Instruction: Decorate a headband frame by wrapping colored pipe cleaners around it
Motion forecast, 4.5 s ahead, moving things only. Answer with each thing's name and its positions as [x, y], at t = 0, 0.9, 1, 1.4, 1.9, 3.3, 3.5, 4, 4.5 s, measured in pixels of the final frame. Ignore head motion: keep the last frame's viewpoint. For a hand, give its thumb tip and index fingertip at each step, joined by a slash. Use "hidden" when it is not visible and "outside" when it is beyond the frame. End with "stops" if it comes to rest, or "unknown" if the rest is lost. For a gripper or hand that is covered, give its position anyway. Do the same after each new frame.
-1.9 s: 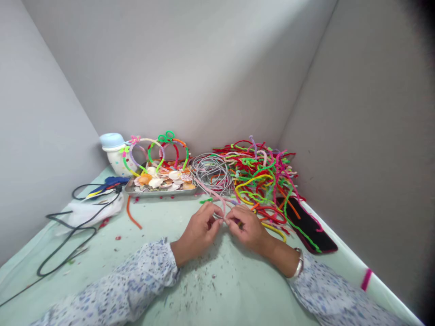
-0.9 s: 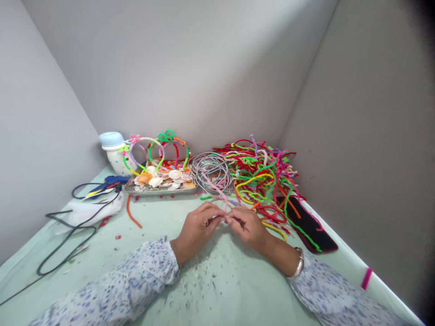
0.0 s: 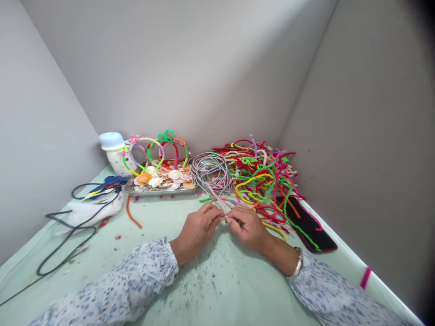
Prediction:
light pink pipe cleaner: [218, 199] [215, 208] [215, 206] [215, 205] [217, 207] [214, 210] [215, 210] [217, 213] [228, 219]
left hand: [221, 217]/[225, 217] [221, 221]/[222, 224] [222, 220]/[223, 222] [222, 220]/[222, 226] [222, 220]/[221, 228] [222, 218]/[220, 228] [223, 217]/[220, 229] [214, 214]/[221, 205] [214, 225]/[231, 224]
right hand: [228, 218]/[229, 226] [228, 224]/[228, 229] [228, 222]/[230, 228] [229, 223]/[229, 229] [228, 224]/[229, 230] [229, 222]/[227, 228] [229, 222]/[227, 228] [233, 215]/[227, 221] [237, 210]/[232, 219]

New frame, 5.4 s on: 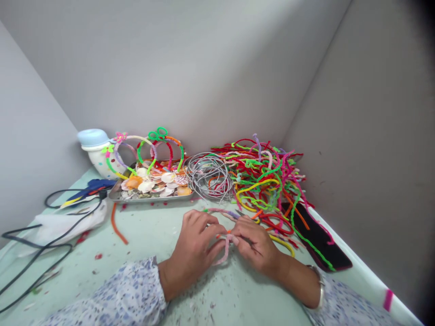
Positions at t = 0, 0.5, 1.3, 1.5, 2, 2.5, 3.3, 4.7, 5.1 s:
light pink pipe cleaner: [225, 255] [223, 255] [198, 238] [196, 260] [194, 255] [196, 240] [201, 224] [202, 220] [211, 209]
left hand: [225, 238]/[225, 233] [226, 238]/[227, 236] [228, 241]/[224, 245] [229, 242]/[222, 247] [230, 242]/[223, 246] [227, 239]/[223, 245] [225, 240]/[224, 246] [225, 233]/[224, 239] [220, 234]/[221, 229]

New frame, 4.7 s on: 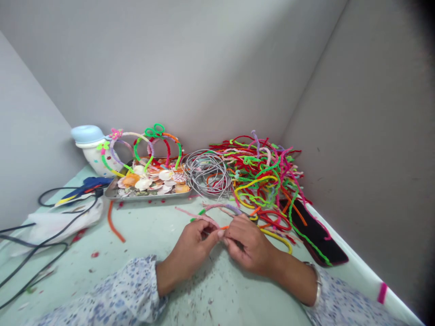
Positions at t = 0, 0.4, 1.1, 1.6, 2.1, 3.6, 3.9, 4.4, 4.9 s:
light pink pipe cleaner: [200, 217] [208, 207] [210, 207] [211, 208] [212, 210] [222, 235] stops
left hand: [223, 230]/[222, 236] [218, 231]/[219, 226] [222, 233]/[227, 230] [222, 232]/[227, 229] [220, 231]/[227, 230] [221, 234]/[223, 237] [222, 234]/[223, 238] [223, 235]/[223, 242] [224, 235]/[222, 244]

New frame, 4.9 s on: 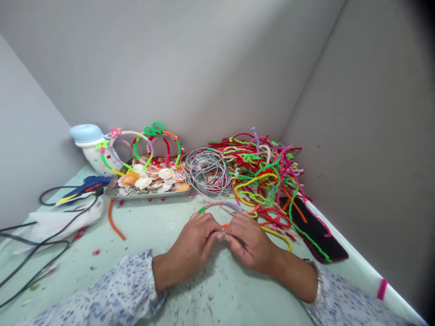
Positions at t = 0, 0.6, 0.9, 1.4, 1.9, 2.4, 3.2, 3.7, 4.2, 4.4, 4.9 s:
light pink pipe cleaner: [222, 235] [221, 234] [218, 218] [221, 212] [222, 215] [226, 233] [226, 236] [224, 238] [224, 238] [224, 239] [220, 249]
left hand: [223, 232]/[222, 241] [224, 232]/[222, 239] [209, 222]/[211, 215] [216, 233]/[224, 215] [210, 231]/[219, 230] [218, 231]/[226, 229] [222, 234]/[225, 240] [224, 231]/[222, 245] [223, 234]/[227, 241] [225, 234]/[227, 237] [226, 233]/[230, 233]
right hand: [228, 236]/[224, 241] [228, 236]/[223, 239] [237, 219]/[234, 224] [238, 218]/[233, 221] [239, 218]/[235, 223] [233, 232]/[230, 236] [232, 235]/[228, 235] [232, 235]/[227, 235] [232, 232]/[227, 233] stops

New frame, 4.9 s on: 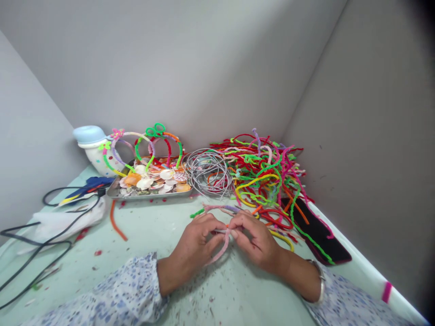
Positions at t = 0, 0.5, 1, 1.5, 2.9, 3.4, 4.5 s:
light pink pipe cleaner: [222, 250] [206, 265] [201, 227] [204, 215] [205, 210] [206, 209] [212, 209]
left hand: [228, 234]/[231, 234] [227, 234]/[230, 234] [228, 233]/[229, 239] [227, 231]/[227, 237] [224, 227]/[223, 238] [221, 227]/[223, 231] [223, 230]/[229, 226]

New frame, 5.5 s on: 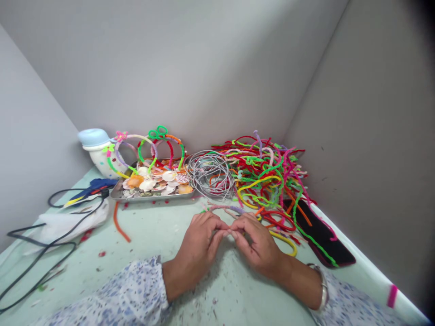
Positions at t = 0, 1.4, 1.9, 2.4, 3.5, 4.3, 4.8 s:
smartphone in red case: [322, 235] [322, 235] [322, 235] [322, 235] [322, 235] [327, 233] [330, 231]
right hand: [235, 233]/[231, 232] [237, 235]/[232, 234] [235, 233]/[231, 232] [307, 190]/[306, 181] [317, 201]/[313, 192] unknown

